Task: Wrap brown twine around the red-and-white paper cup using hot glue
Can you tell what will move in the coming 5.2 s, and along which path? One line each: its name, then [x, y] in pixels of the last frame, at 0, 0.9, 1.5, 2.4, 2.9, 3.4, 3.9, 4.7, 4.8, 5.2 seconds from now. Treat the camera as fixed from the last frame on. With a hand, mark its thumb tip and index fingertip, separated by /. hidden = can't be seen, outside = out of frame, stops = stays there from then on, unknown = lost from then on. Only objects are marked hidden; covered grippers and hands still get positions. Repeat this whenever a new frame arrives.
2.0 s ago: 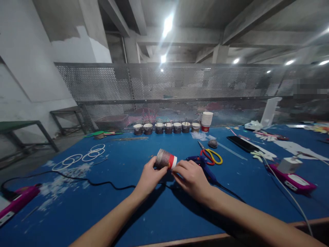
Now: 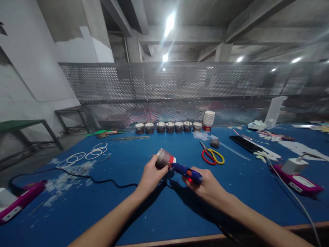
twine-wrapped red-and-white paper cup: [165, 159] [166, 159] [166, 159] [167, 161] [168, 161] [169, 160] [168, 161] [167, 166] stops
blue hot glue gun: [187, 172] [187, 173] [189, 171] [195, 167] [197, 165] [207, 163] [205, 165] [182, 160] [181, 161] [184, 159]
left hand: [169, 166]/[165, 165] [169, 166]/[167, 163] [169, 167]/[168, 163] [168, 169]/[168, 165] [169, 169]/[168, 164] [165, 170]/[168, 164] [169, 167]/[169, 164] [170, 171]/[171, 165] [170, 172]/[170, 167] [173, 171]/[170, 167]
right hand: [186, 178]/[191, 183] [186, 177]/[191, 185] [188, 176]/[194, 183] [191, 172]/[197, 178] [192, 171]/[197, 177] [201, 166]/[205, 177] [201, 170]/[204, 179] [175, 168]/[176, 166] [175, 169]/[177, 168] [176, 167]/[179, 166]

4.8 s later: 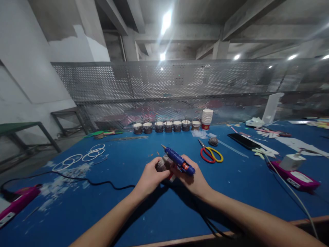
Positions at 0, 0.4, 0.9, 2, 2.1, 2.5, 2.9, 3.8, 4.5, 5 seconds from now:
blue hot glue gun: [179, 161] [182, 158] [186, 154] [194, 154] stops
left hand: [168, 172]/[169, 166] [172, 170]/[169, 167] [168, 168]/[165, 166] [165, 162]/[161, 163] [166, 162]/[162, 164] [167, 161]/[165, 165] [166, 163]/[168, 165] [166, 166]/[165, 163] stops
right hand: [173, 168]/[175, 168] [174, 167]/[177, 166] [178, 161]/[181, 162] [176, 166]/[172, 164] [172, 165]/[169, 164] [172, 166]/[167, 165] [172, 168]/[169, 169] [176, 169]/[166, 166] [182, 166]/[171, 162] [178, 168]/[170, 166]

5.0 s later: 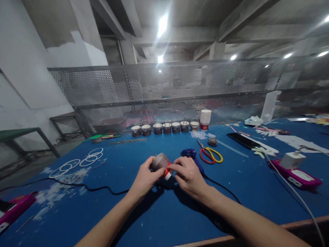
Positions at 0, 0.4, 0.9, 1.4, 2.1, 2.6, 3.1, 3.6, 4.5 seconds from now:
twine-wrapped red-and-white paper cup: [162, 165] [162, 167] [164, 168] [162, 168] [164, 166] [165, 170] [159, 162] [166, 168] [152, 158]
left hand: [166, 169]/[163, 165] [165, 171]/[163, 167] [164, 170]/[162, 167] [165, 166]/[160, 168] [163, 160]/[161, 172] [158, 157]/[159, 172] [155, 155]/[158, 164] [159, 162]/[165, 171] [154, 157]/[157, 163]
right hand: [177, 170]/[168, 169] [175, 170]/[168, 169] [179, 170]/[171, 167] [176, 169]/[170, 169] [171, 169]/[170, 172] [181, 163]/[181, 168] [180, 161]/[183, 172] [173, 165]/[172, 169] [195, 148]/[196, 149]

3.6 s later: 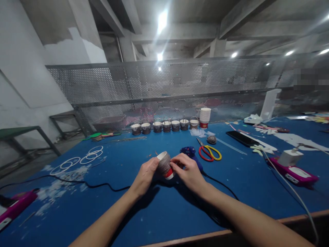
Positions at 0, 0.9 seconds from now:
twine-wrapped red-and-white paper cup: [165, 165] [151, 156]
left hand: [158, 159]/[164, 168] [153, 155]/[156, 160]
right hand: [172, 163]/[171, 166] [194, 146]/[195, 146]

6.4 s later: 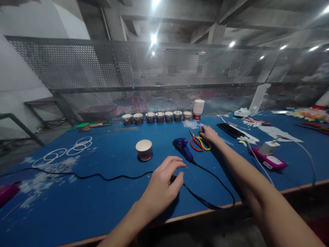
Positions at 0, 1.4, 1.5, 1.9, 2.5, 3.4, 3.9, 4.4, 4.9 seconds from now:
blue hot glue gun: [182, 148] [174, 130] [173, 132] stops
ball of brown twine: [203, 130] [164, 158] [164, 158] [165, 157] [169, 157] [166, 160] [162, 157] [165, 159] [161, 161]
left hand: [180, 173]/[188, 171] [168, 156]/[164, 150] [168, 158]/[165, 151] [170, 163]/[166, 149] [171, 164]/[167, 149] [169, 167]/[169, 153] [167, 161]/[162, 152] [165, 161]/[166, 152] [163, 152]/[165, 154]
right hand: [198, 127]/[199, 125] [173, 135]/[176, 139] [172, 137]/[175, 139] [182, 138]/[181, 143] [171, 159]/[171, 153] [174, 155]/[174, 157] [180, 149]/[180, 149] [175, 151]/[176, 152] [181, 143]/[180, 148]

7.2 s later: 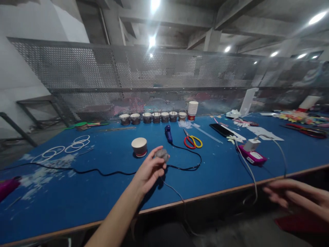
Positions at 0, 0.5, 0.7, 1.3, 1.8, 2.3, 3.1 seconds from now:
ball of brown twine: [161, 156] [183, 167] [185, 169] [201, 174] [221, 155] [217, 171] [216, 146]
left hand: [164, 161]/[162, 148] [168, 184]/[170, 174] [163, 184]/[166, 185] [128, 188]/[129, 190] unknown
right hand: [264, 185]/[256, 183] [177, 160]/[174, 156] [180, 162]/[180, 161] [197, 170]/[194, 168] [216, 154]/[213, 153] [212, 174]/[205, 169] [211, 146]/[210, 143]

